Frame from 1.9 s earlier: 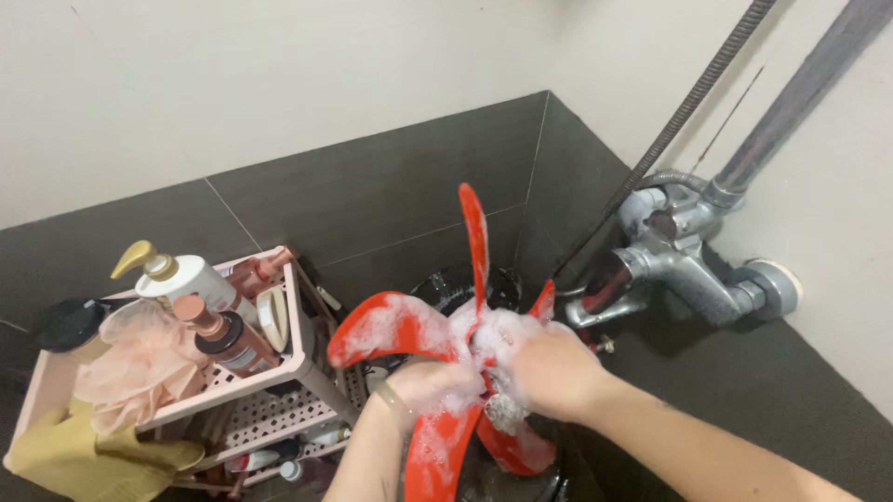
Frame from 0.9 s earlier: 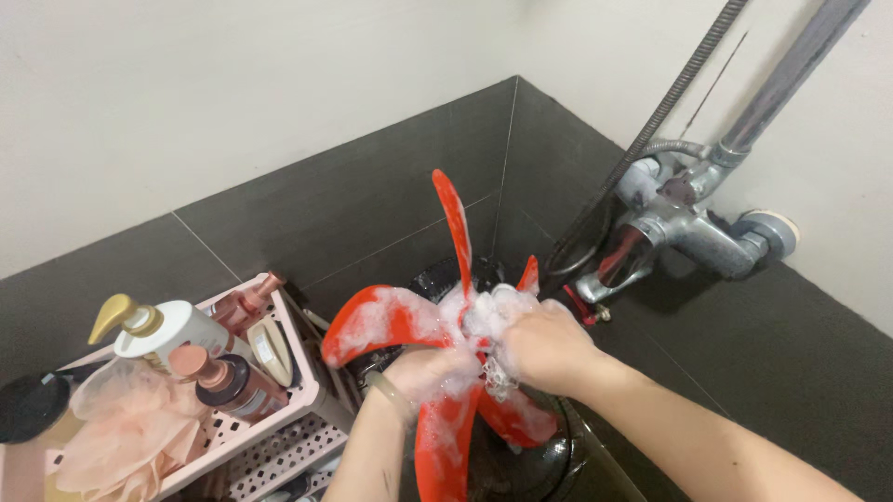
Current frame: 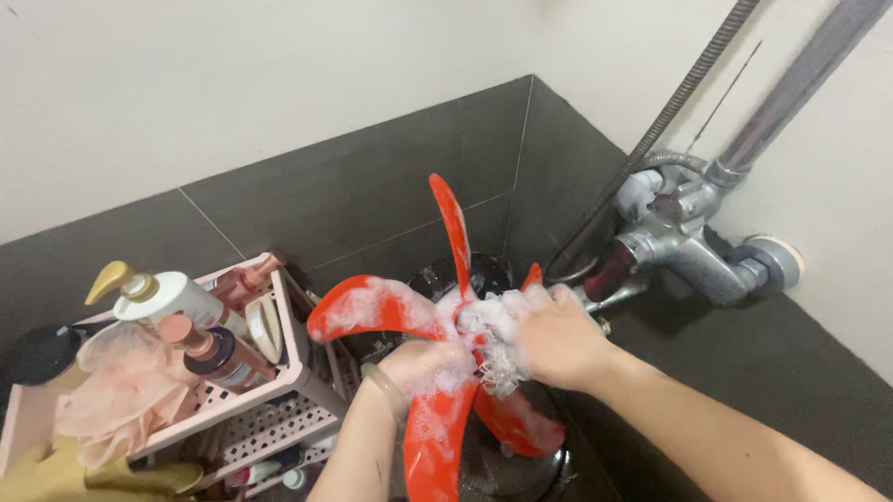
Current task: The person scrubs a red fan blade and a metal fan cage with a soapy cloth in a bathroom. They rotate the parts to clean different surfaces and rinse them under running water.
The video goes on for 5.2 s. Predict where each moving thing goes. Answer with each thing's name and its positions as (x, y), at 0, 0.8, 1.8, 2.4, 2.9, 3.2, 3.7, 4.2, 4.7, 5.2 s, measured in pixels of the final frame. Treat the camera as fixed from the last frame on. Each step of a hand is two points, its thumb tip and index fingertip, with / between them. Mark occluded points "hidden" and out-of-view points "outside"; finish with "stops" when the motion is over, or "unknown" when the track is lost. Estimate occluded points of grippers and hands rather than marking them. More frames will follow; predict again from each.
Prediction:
red five-blade fan propeller: (466, 332) (491, 352) (436, 366) (452, 355) (460, 339) (491, 329) (502, 333) (500, 368) (461, 348) (431, 352)
soapy white cloth: (500, 342) (569, 351) (475, 395) (490, 403) (499, 374) (528, 337) (578, 334) (546, 378) (492, 355) (471, 358)
left hand: (462, 359)/(472, 351) (482, 377)/(480, 329) (427, 388)/(444, 336) (442, 381)/(459, 360) (458, 356)/(471, 350) (491, 357)/(493, 338) (502, 364)/(503, 333) (502, 397)/(499, 346) (472, 384)/(479, 379) (439, 381)/(451, 379)
right hand: (512, 356)/(492, 331) (569, 325)/(546, 319) (465, 402)/(462, 377) (482, 382)/(484, 358) (508, 395)/(490, 364) (525, 358)/(518, 345) (569, 309)/(547, 325) (545, 396)/(538, 375) (476, 363)/(497, 327) (453, 365)/(470, 319)

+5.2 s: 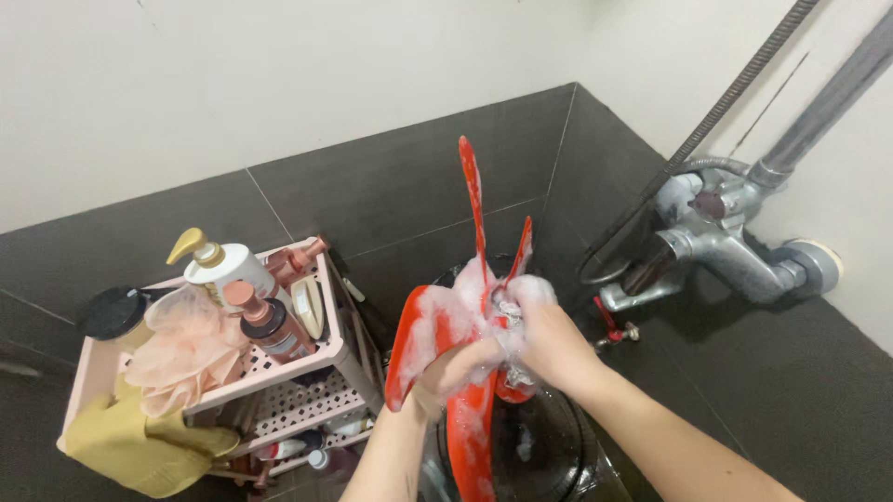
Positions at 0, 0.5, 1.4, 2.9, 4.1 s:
red five-blade fan propeller: (481, 314) (479, 272) (493, 291) (517, 293) (483, 272)
soapy white cloth: (513, 328) (515, 294) (564, 316) (541, 334) (543, 298)
left hand: (489, 339)/(498, 339) (486, 307)/(498, 296) (499, 300)/(511, 291) (528, 285)/(532, 265) (478, 280)/(500, 277)
right hand: (496, 333)/(514, 292) (500, 300)/(508, 271) (570, 287)/(555, 289) (553, 358)/(531, 340) (558, 295)/(534, 285)

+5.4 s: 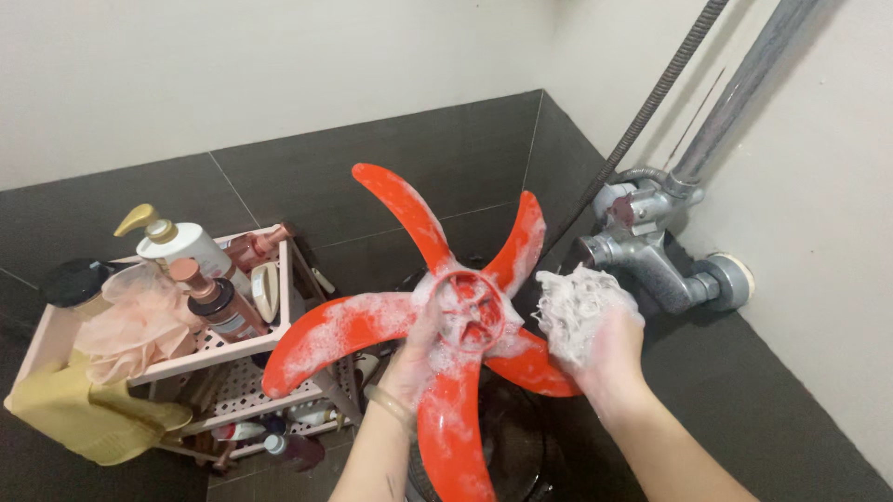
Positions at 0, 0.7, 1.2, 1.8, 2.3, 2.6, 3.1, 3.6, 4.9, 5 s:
red five-blade fan propeller: (467, 310) (411, 320) (387, 301) (388, 298) (403, 284) (441, 284) (461, 297) (473, 294) (388, 292) (391, 285)
soapy white cloth: (576, 312) (442, 310) (419, 293) (400, 301) (439, 296) (470, 288) (501, 304) (534, 298) (395, 282) (404, 274)
left hand: (431, 305)/(471, 288) (414, 346)/(440, 342) (378, 328)/(411, 307) (375, 334)/(404, 309) (397, 311)/(428, 285) (438, 310)/(458, 269) (457, 320)/(477, 309) (469, 325)/(483, 294) (401, 325)/(419, 304) (396, 319)/(417, 297)
right hand: (576, 287)/(562, 278) (437, 342)/(423, 311) (422, 308)/(409, 277) (384, 333)/(376, 282) (432, 328)/(427, 291) (458, 319)/(456, 293) (496, 350)/(490, 301) (549, 273)/(553, 255) (392, 324)/(398, 277) (390, 313)/(393, 252)

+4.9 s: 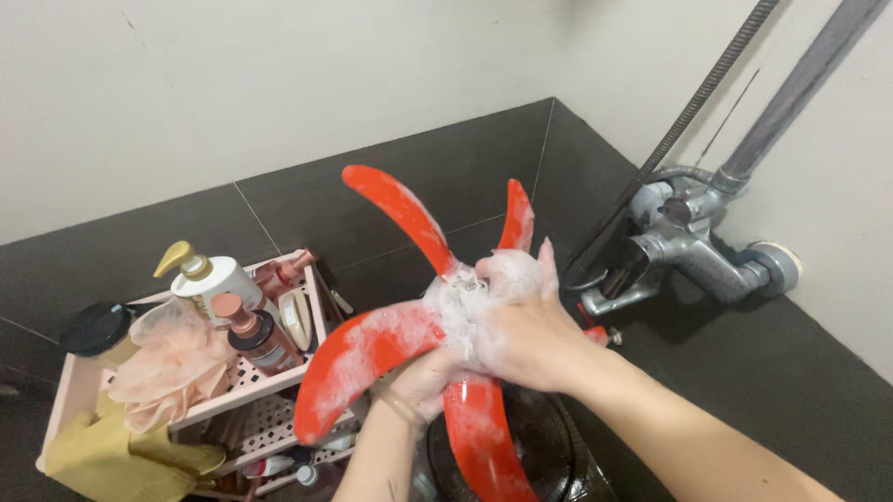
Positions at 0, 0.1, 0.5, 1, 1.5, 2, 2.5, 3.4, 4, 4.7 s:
red five-blade fan propeller: (460, 314) (465, 307) (461, 301) (512, 290) (451, 310) (488, 320) (490, 308) (483, 313) (486, 320) (453, 413)
soapy white cloth: (474, 304) (484, 296) (485, 288) (537, 343) (585, 313) (502, 306) (505, 287) (496, 307) (499, 320) (536, 419)
left hand: (480, 347)/(490, 324) (478, 341)/(490, 317) (468, 325)/(464, 263) (459, 306)/(463, 305) (441, 338)/(453, 332) (496, 342)/(496, 315) (451, 295)/(498, 279) (465, 331)/(485, 316) (459, 329)/(473, 323) (433, 411)/(445, 400)
right hand: (477, 346)/(476, 299) (473, 336)/(471, 275) (475, 295)/(453, 277) (538, 263)/(513, 260) (570, 288)/(555, 293) (498, 314)/(487, 307) (489, 310)/(480, 307) (505, 317)/(507, 315) (505, 321)/(499, 315) (519, 390)/(514, 394)

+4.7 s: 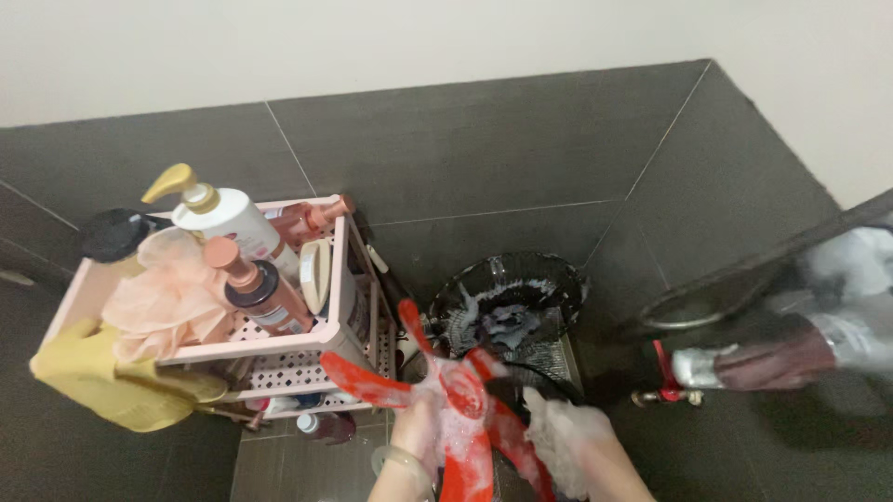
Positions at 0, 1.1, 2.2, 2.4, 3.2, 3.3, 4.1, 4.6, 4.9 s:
red five-blade fan propeller: (458, 395) (449, 365) (459, 407) stops
soapy white cloth: (555, 435) (516, 404) (535, 434) (539, 439) (566, 460) (561, 460) (572, 490) outside outside
black wire fan cage: (513, 446) (513, 446) (516, 434) (514, 435) (483, 437) (467, 449) outside outside outside
left hand: (436, 385)/(453, 376) (434, 361)/(451, 355) (457, 457)/(447, 447) (453, 458)/(456, 453) (451, 444)/(448, 444) (450, 442)/(448, 442) (451, 438)/(453, 450) (402, 463)/(400, 458) outside
right hand: (544, 396)/(537, 396) (514, 385)/(505, 388) (534, 417)/(523, 418) (537, 420)/(528, 425) (566, 441)/(550, 438) (566, 445)/(549, 440) (572, 452)/(555, 463) (554, 458)/(538, 475) (513, 435)/(478, 482)

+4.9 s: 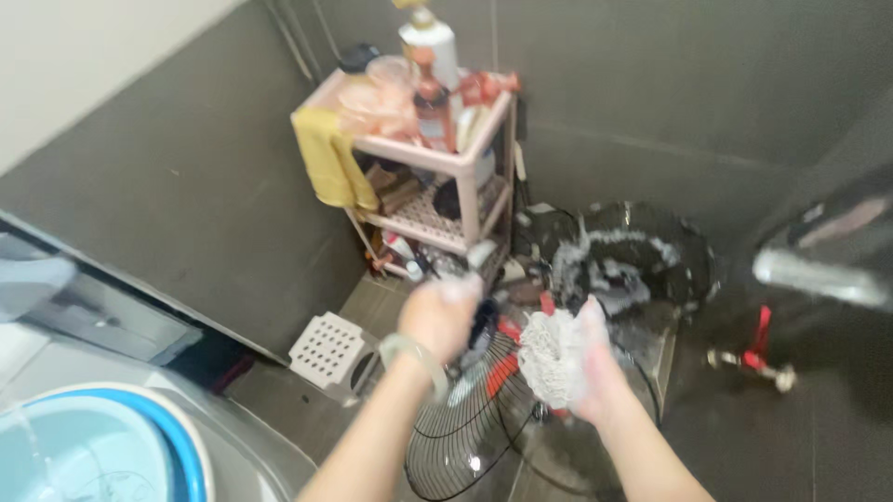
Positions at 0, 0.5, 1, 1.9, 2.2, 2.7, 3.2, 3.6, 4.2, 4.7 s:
soapy white cloth: (553, 357) (509, 293) (487, 300) (497, 333) (508, 312) (526, 322) (489, 329) (499, 291) (535, 275) (443, 303)
black wire fan cage: (472, 376) (449, 454) (502, 378) (535, 330) (536, 333) (494, 352) (462, 337) (466, 325) (464, 336) (465, 326)
left hand: (473, 282)/(467, 302) (478, 348)/(474, 355) (439, 380)/(402, 322) (318, 393)/(341, 365) (322, 389)/(344, 361) (297, 379)/(320, 354) (276, 363)/(302, 333) (270, 357)/(299, 327) (262, 353)/(298, 322) (277, 354)/(309, 329)
right hand: (587, 306)/(542, 324) (519, 242)/(508, 255) (485, 261)/(475, 259) (467, 349)/(462, 319) (490, 345)/(482, 316) (498, 332)/(496, 327) (463, 341)/(466, 329) (454, 304)/(472, 283) (492, 269)/(509, 283) (420, 297)/(416, 302)

